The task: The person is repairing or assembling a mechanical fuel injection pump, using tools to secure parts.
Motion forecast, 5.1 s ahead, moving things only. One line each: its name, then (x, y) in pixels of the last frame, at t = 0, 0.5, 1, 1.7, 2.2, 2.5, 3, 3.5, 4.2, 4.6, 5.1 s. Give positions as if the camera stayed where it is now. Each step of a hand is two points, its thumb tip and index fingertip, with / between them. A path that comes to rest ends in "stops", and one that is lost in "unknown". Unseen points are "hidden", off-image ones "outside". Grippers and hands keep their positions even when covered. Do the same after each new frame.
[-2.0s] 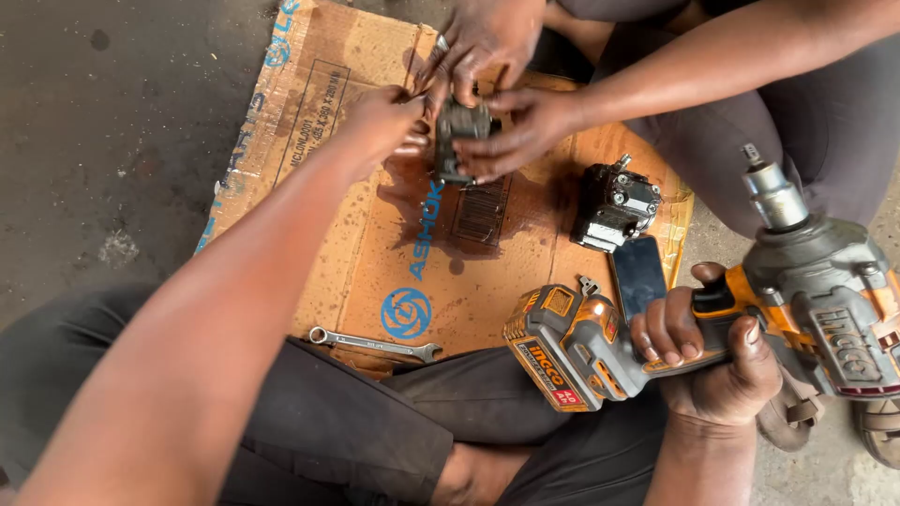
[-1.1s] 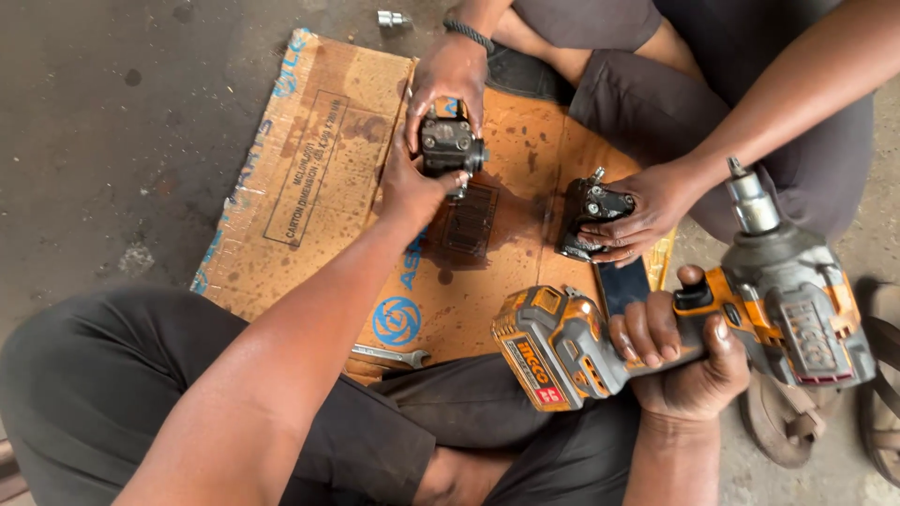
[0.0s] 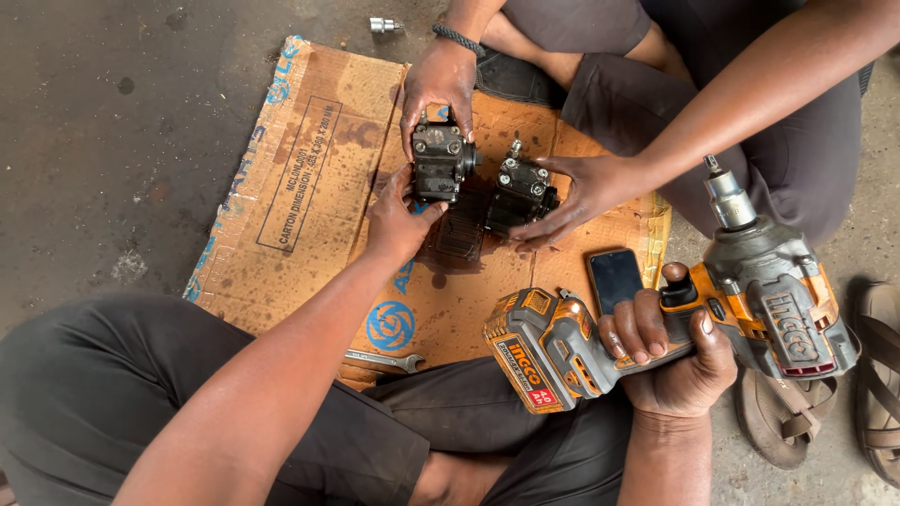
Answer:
orange and grey cordless impact wrench: (696, 312) (690, 308) (685, 302) (683, 298) (684, 300) (687, 299) stops
dark grey metal fuel injection pump: (439, 163) (438, 157) (439, 140) stops
left hand: (444, 207)/(406, 165) (436, 218)/(408, 169) (463, 215)/(440, 173) (483, 269)/(507, 193) (481, 267)/(506, 191) (482, 264)/(507, 190) (479, 267)/(498, 204) (479, 266)/(490, 233) (482, 277)/(474, 268) stops
right hand: (709, 317)/(667, 284) (707, 315)/(663, 282) (699, 308)/(657, 272) (699, 304)/(655, 271) (700, 305)/(659, 276) (701, 305)/(660, 276) (705, 305)/(663, 268) stops

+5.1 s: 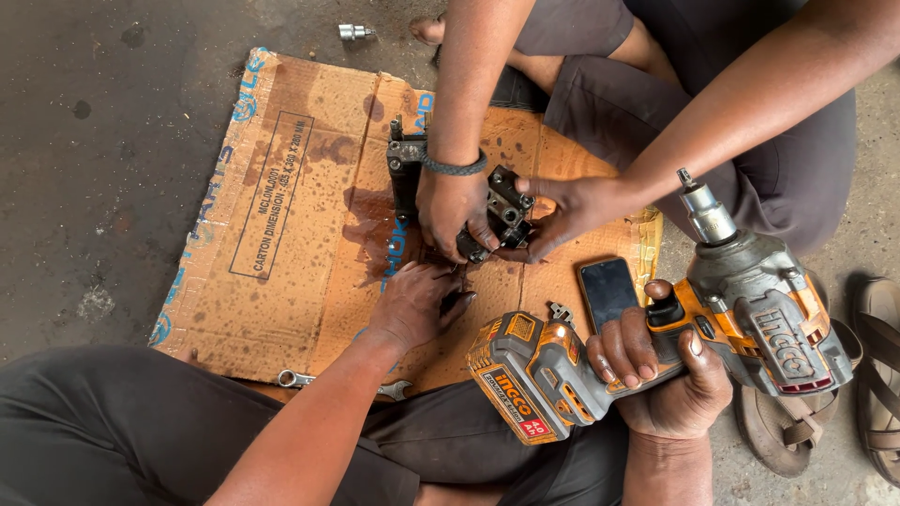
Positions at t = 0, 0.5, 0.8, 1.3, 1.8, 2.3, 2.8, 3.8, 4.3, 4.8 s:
orange and grey cordless impact wrench: (683, 329) (682, 329) (679, 323) (684, 322) (682, 318) (679, 316) (686, 319) outside hidden hidden
dark grey metal fuel injection pump: (405, 171) (405, 171) (405, 171) (426, 172) (428, 163) (424, 177) (415, 218) (411, 252) stops
left hand: (467, 298)/(458, 288) (467, 296)/(458, 285) (469, 296)/(460, 283) (456, 215)/(384, 154) (461, 193)/(391, 144) (440, 217)/(393, 160) (441, 250)/(387, 192) (440, 264)/(428, 168) (445, 341)/(452, 180) outside/(633, 383)
right hand: (696, 335)/(648, 295) (693, 333)/(645, 292) (690, 329)/(645, 285) (694, 325)/(647, 282) (692, 322)/(645, 280) (692, 315)/(646, 274) (698, 319)/(649, 276) outside unknown

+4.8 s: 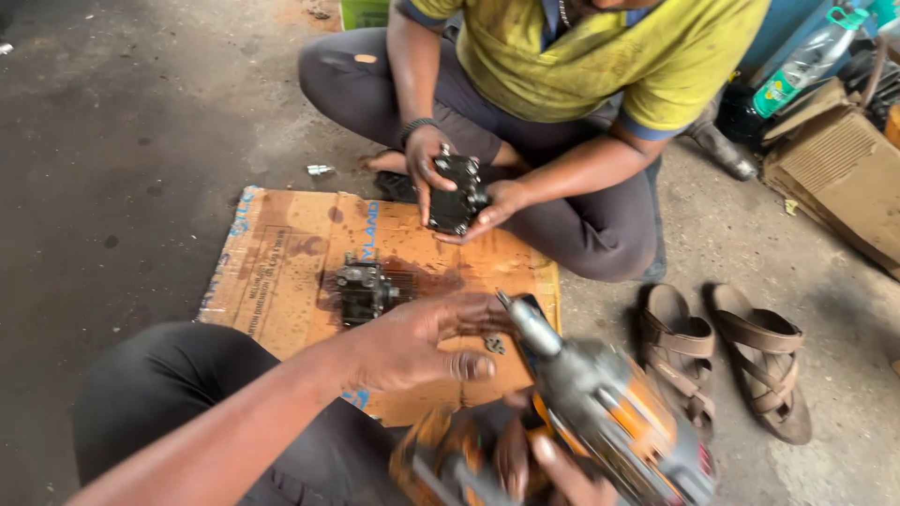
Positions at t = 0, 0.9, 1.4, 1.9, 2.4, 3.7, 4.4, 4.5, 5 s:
orange and grey cordless impact wrench: hidden (546, 306) (546, 306) (547, 303) (553, 305) (535, 243) (512, 247) stops
dark grey metal fuel injection pump: (364, 292) (381, 287) (381, 287) (361, 272) (348, 255) stops
black metal fuel injection pump: (456, 194) (456, 194) (456, 194) (456, 194) (459, 226) (429, 275) stops
left hand: (492, 368)/(518, 314) (383, 304)/(378, 258) (376, 303)/(380, 265) (359, 290)/(362, 242) (448, 247)/(451, 194) (429, 234)/(433, 203) (450, 236)/(450, 209) (452, 235)/(448, 210) (448, 240)/(452, 204)

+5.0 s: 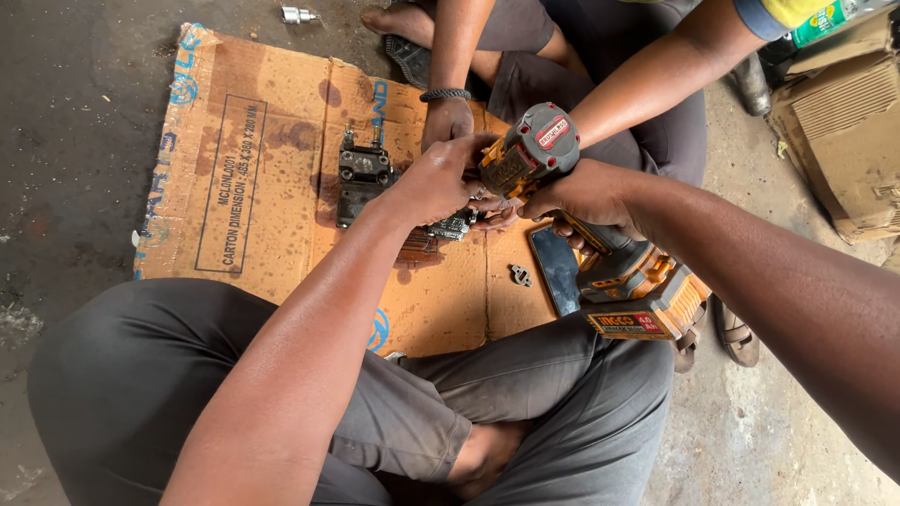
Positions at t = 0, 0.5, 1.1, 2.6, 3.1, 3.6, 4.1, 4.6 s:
orange and grey cordless impact wrench: (579, 218) (580, 209) (576, 211) (598, 192) (585, 197) (586, 199) (587, 203) (581, 197)
left hand: (494, 186)/(505, 141) (488, 182)/(502, 149) (484, 185)/(498, 146) (491, 165)/(508, 126) (480, 167)/(502, 124) (479, 169)/(502, 124) (485, 175)/(500, 129) (493, 172)/(498, 125)
right hand: (524, 215)/(535, 220) (529, 210)/(531, 188) (520, 214)/(527, 212) (536, 199)/(554, 201) (531, 199)/(542, 199) (528, 199)/(541, 202) (525, 195)/(539, 200) (528, 200)/(533, 193)

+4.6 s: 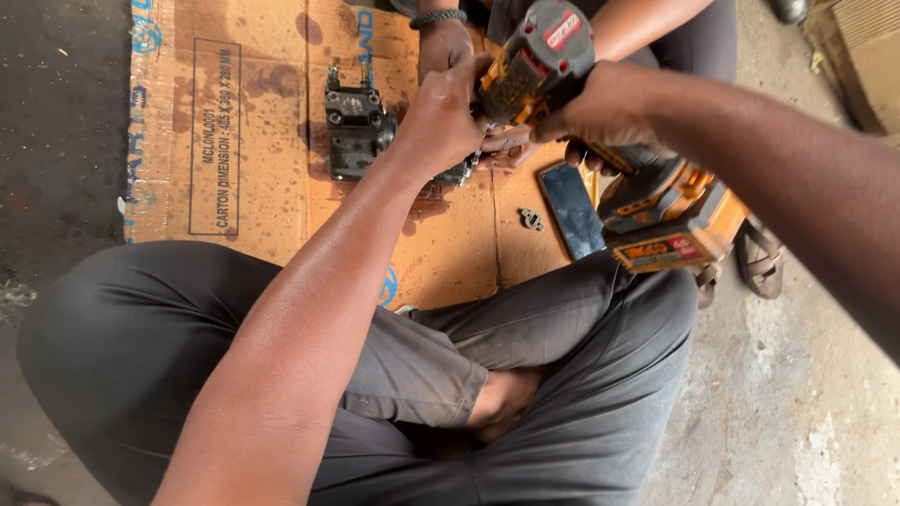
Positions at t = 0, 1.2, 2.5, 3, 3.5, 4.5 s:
orange and grey cordless impact wrench: (593, 134) (595, 146) (567, 109) (571, 116) (598, 114) (598, 133)
left hand: (496, 113)/(499, 59) (489, 114)/(496, 62) (464, 91)/(463, 29) (456, 92)/(455, 27) (482, 86)/(480, 32) (493, 91)/(495, 43)
right hand: (535, 140)/(541, 133) (532, 140)/(544, 143) (501, 116)/(522, 118) (504, 112)/(527, 114) (528, 112)/(545, 113) (534, 117)/(548, 122)

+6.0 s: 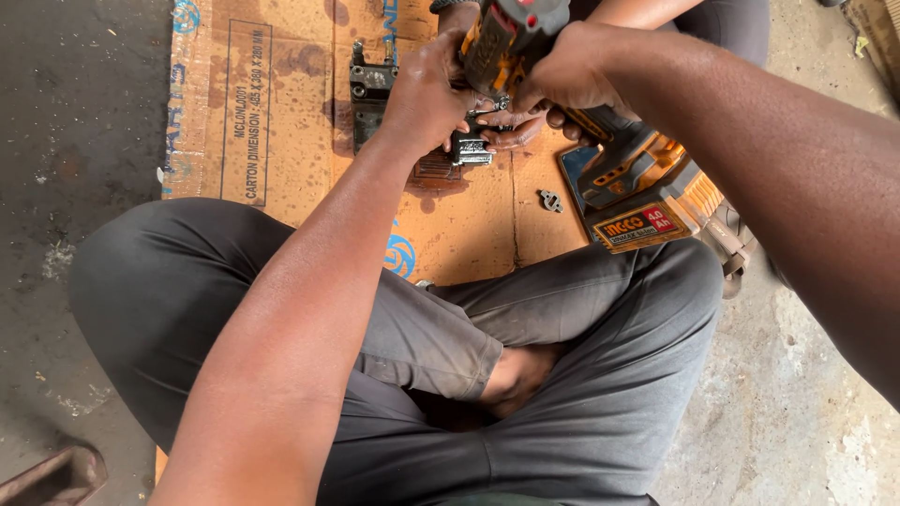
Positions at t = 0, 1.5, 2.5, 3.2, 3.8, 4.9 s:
orange and grey cordless impact wrench: (579, 115) (623, 113) (496, 101) (499, 96) (498, 94) (491, 84)
dark grey metal fuel injection pump: (370, 101) (370, 101) (370, 101) (370, 101) (373, 132) (363, 130)
left hand: (479, 97)/(467, 33) (524, 81)/(525, 40) (403, 95)/(388, 26) (387, 121)/(381, 31) (384, 131)/(379, 75) (395, 70)/outside
right hand: (517, 111)/(534, 114) (560, 106)/(569, 109) (428, 110)/(445, 122) (430, 107)/(446, 107) (432, 98)/(455, 102) (414, 83)/(437, 83)

